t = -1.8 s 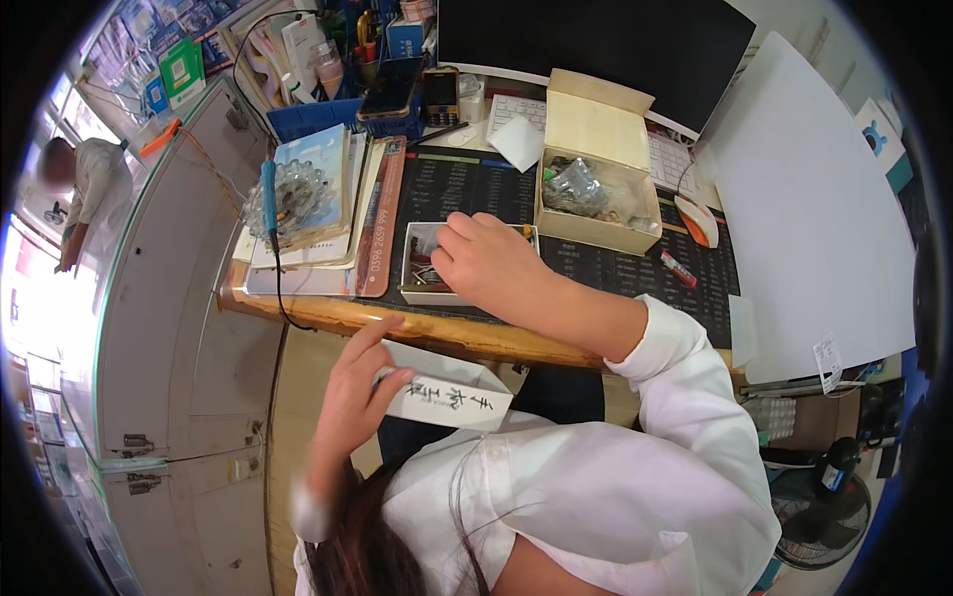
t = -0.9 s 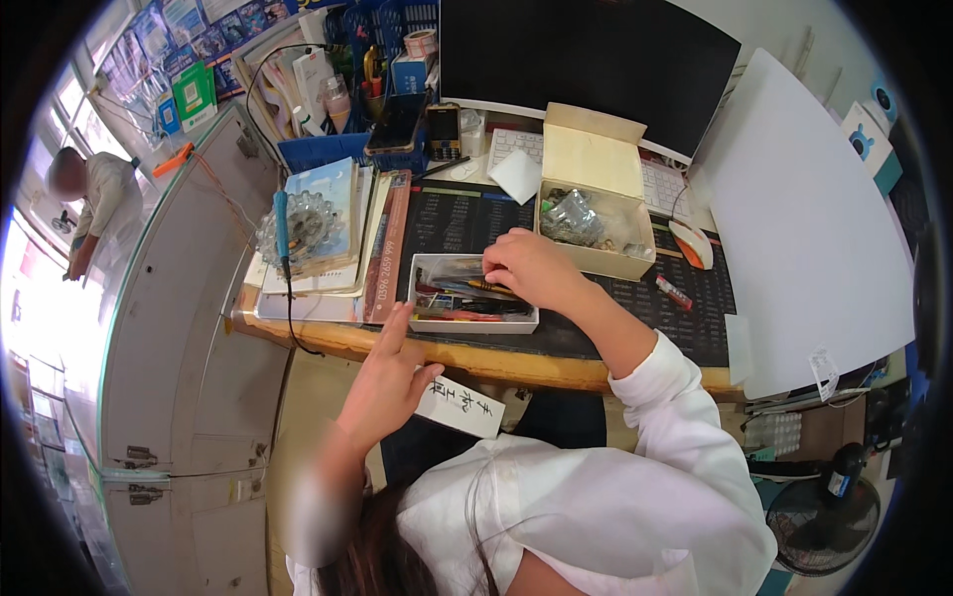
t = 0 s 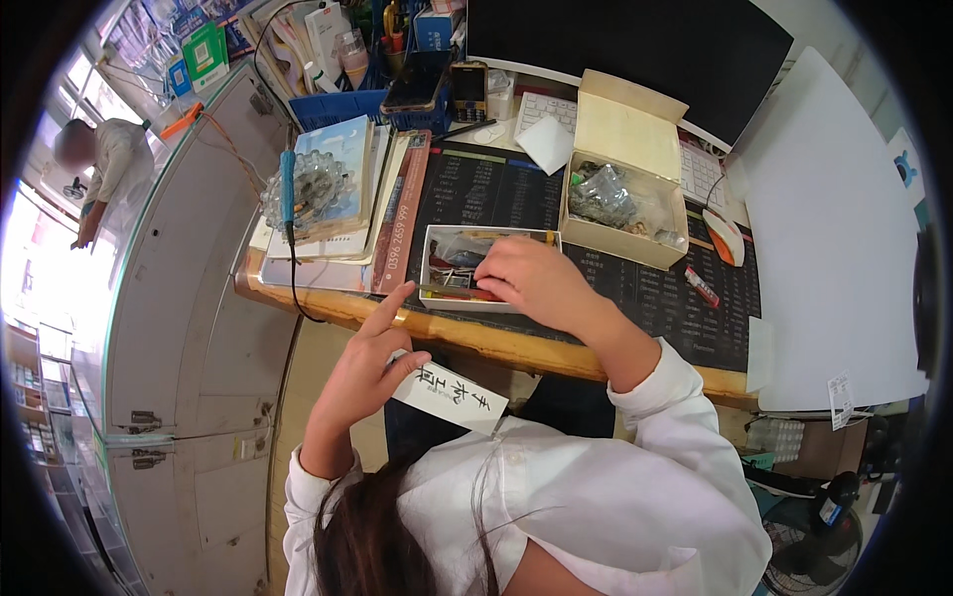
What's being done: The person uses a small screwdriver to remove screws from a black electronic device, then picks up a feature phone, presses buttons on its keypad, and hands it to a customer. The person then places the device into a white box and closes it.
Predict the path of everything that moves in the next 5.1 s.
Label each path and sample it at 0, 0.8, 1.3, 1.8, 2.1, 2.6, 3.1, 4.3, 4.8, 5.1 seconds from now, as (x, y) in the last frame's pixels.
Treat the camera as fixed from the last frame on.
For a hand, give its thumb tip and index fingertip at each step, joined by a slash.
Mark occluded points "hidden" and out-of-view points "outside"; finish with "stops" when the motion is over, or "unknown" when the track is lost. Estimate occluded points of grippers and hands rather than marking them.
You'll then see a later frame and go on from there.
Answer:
white box lid with red phone picture: (450, 395) (450, 395) (452, 392) (453, 389) (454, 388) (454, 384) (453, 382) (456, 382) (455, 381) (436, 376)
left hand: (427, 361)/(402, 358) (424, 364)/(400, 362) (429, 358)/(406, 355) (430, 354)/(407, 353) (431, 353)/(407, 353) (431, 348)/(409, 346) (430, 347)/(409, 343) (431, 343)/(411, 340) (429, 337)/(410, 333) (391, 321)/(390, 320)
right hand: (485, 285)/(485, 277) (524, 300)/(532, 295) (519, 295)/(521, 288) (546, 302)/(553, 295) (549, 307)/(550, 299) (548, 309)/(549, 299) (546, 311)/(551, 303) (544, 312)/(544, 304) (534, 314)/(539, 309) (533, 315)/(538, 294)

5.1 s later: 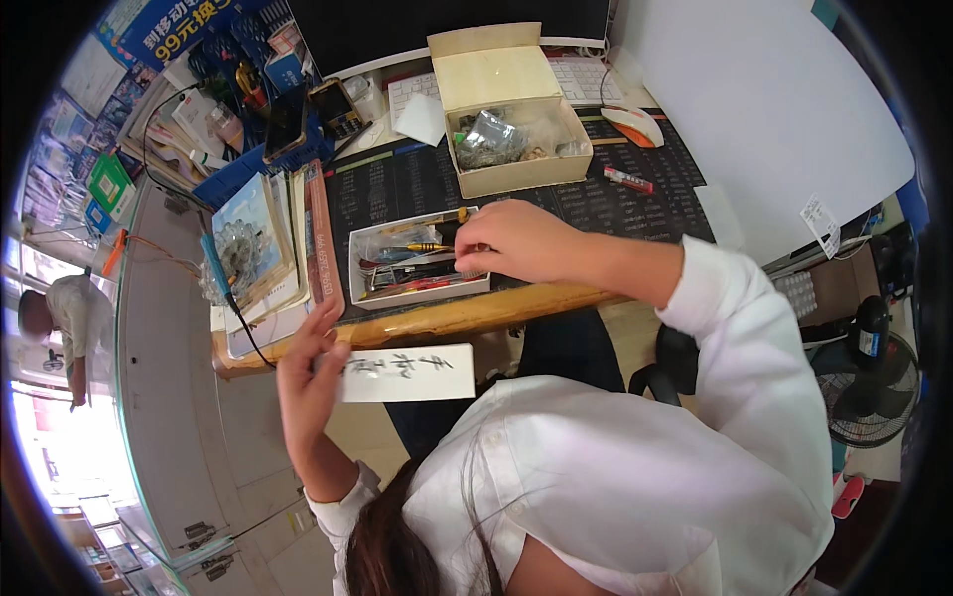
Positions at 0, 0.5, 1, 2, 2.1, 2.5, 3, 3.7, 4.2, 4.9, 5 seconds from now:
white box lid with red phone picture: (405, 372) (423, 274) (438, 235) (408, 268) (409, 269) (409, 276) (439, 256) (406, 276) (388, 269) stops
left hand: (343, 340)/(343, 340) (333, 225)/(347, 223) (358, 244)/(364, 224) (331, 259)/(341, 246) (335, 260)/(344, 250) (345, 269)/(341, 238) (377, 261)/(367, 239) (356, 266)/(338, 246) (380, 159)/(376, 134) (418, 127)/(432, 111) (425, 145)/(442, 126)
right hand: (465, 278)/(463, 257) (481, 260)/(494, 222) (482, 226)/(489, 189) (459, 259)/(493, 213) (458, 258)/(491, 213) (458, 266)/(489, 224) (469, 257)/(489, 208) (448, 248)/(464, 237) (621, 192)/(627, 170) stops

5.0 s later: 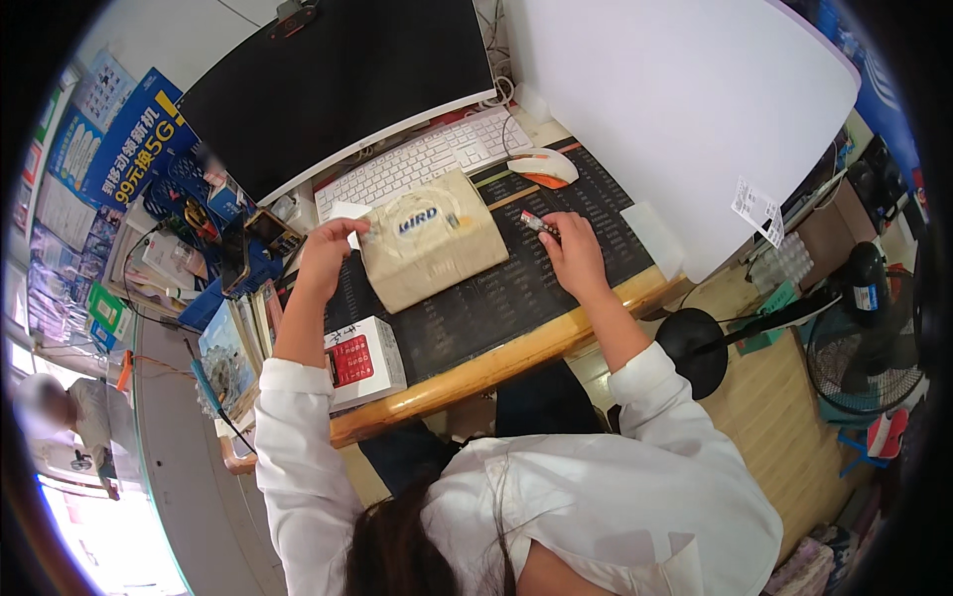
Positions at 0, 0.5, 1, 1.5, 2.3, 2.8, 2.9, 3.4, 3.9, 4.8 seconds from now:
white box lid with red phone picture: (354, 362) (347, 363) (357, 358) (383, 356) (389, 353) (382, 356) (381, 355) (373, 356) (373, 356) (383, 368)
cream BIRD cardboard box: (430, 237) (426, 231) (426, 232) (409, 260) (412, 259) (412, 259) (412, 259) (412, 259) (405, 256) (374, 262)
small red tube: (539, 223) (501, 204) (448, 215) (431, 254) (531, 239) (525, 250) (515, 252) (490, 252) (509, 251) (509, 251)
left hand: (353, 248)/(364, 227) (301, 371)/(290, 348) (308, 396)/(294, 378) (337, 384)/(323, 369) (295, 409)/(281, 397) (352, 397)/(303, 348) (335, 381)/(304, 344) (325, 373)/(316, 351) (326, 371)/(319, 350) (331, 304)/(332, 302)
right hand: (543, 236)/(548, 221) (509, 217)/(508, 197) (460, 217)/(466, 187) (452, 256)/(456, 239) (536, 247)/(537, 236) (531, 259)/(530, 238) (533, 260)/(531, 242) (481, 277)/(491, 264) (462, 259)/(485, 251) (419, 281)/(449, 284)

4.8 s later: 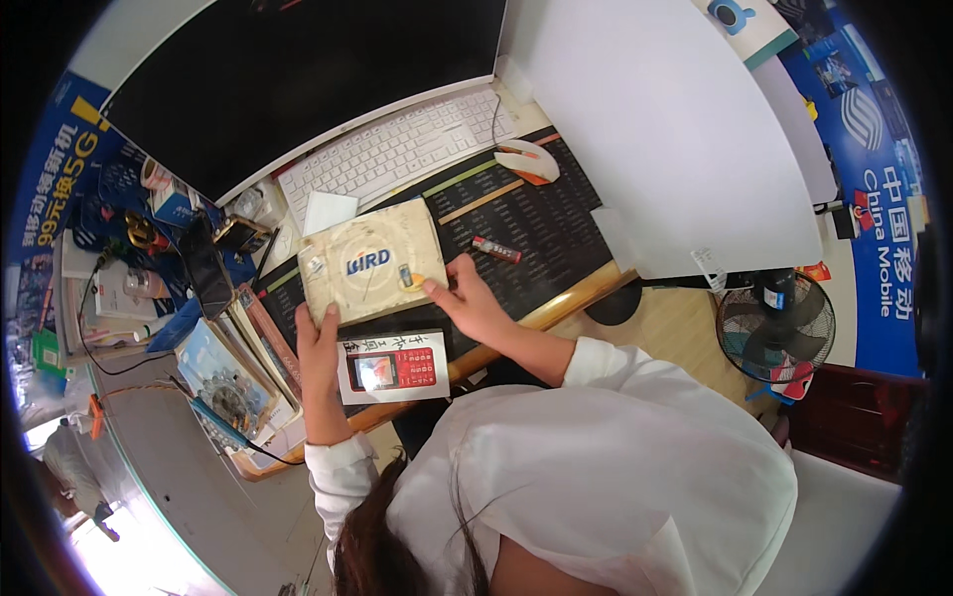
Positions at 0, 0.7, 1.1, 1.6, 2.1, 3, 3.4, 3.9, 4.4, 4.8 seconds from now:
white box lid with red phone picture: (393, 368) (393, 368) (393, 368) (393, 368) (393, 368) (393, 368) (393, 368) (391, 346) (384, 344) (387, 335)
cream BIRD cardboard box: (372, 262) (324, 314) (328, 269) (344, 290) (388, 360) (410, 446) (400, 466) (358, 499) (330, 528) (333, 533)
small red tube: (497, 249) (504, 273) (712, 291) (746, 191) hidden hidden hidden hidden hidden hidden
left hand: (329, 307)/(319, 297) (299, 365)/(319, 351) (302, 304)/(319, 296) (342, 320)/(352, 311) (393, 439)/(393, 412) (431, 502)/(422, 482) (421, 512)/(416, 494) (385, 536)/(380, 519) (361, 563)/(356, 547) (370, 565)/(364, 547)
right hand: (424, 282)/(445, 277) (512, 279)/(515, 275) (700, 301)/(703, 307) (737, 192)/(731, 200) (707, 179)/(705, 178) (713, 160)/(706, 163) (622, 289)/(623, 293) (418, 317)/(430, 316) (420, 303)/(422, 303) (420, 297)/(415, 296)

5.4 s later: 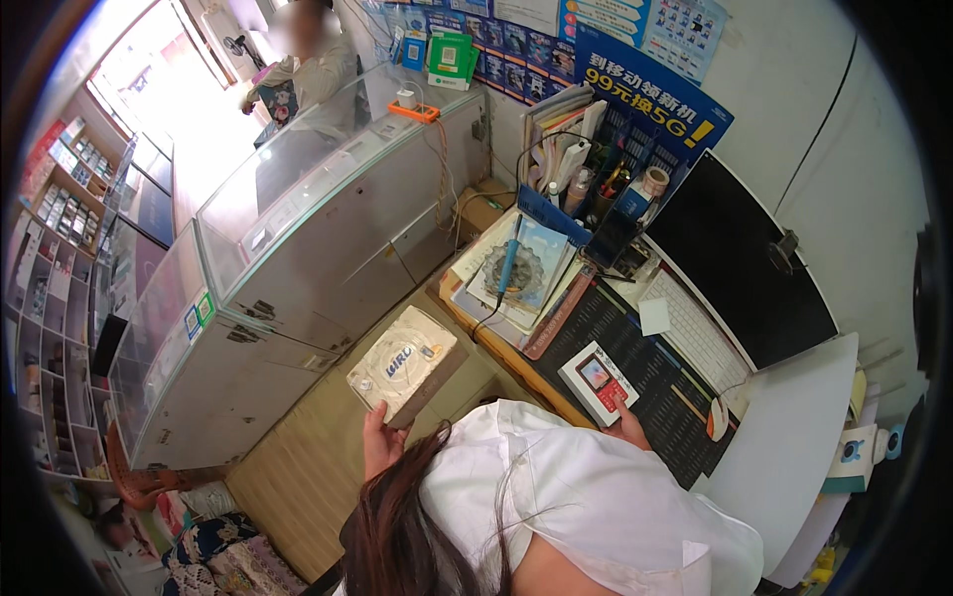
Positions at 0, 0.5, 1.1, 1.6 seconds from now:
white box lid with red phone picture: (600, 383) (600, 381) (600, 381) (534, 351)
cream BIRD cardboard box: (405, 365) (406, 370) (402, 376) (385, 395)
left hand: (377, 402)/(386, 395) (378, 407)/(387, 400) (377, 414)/(385, 406) (371, 438)/(373, 427)
right hand: (615, 396)/(607, 393) (616, 395)/(608, 392) (618, 399)/(609, 393) (575, 352)/(555, 347)

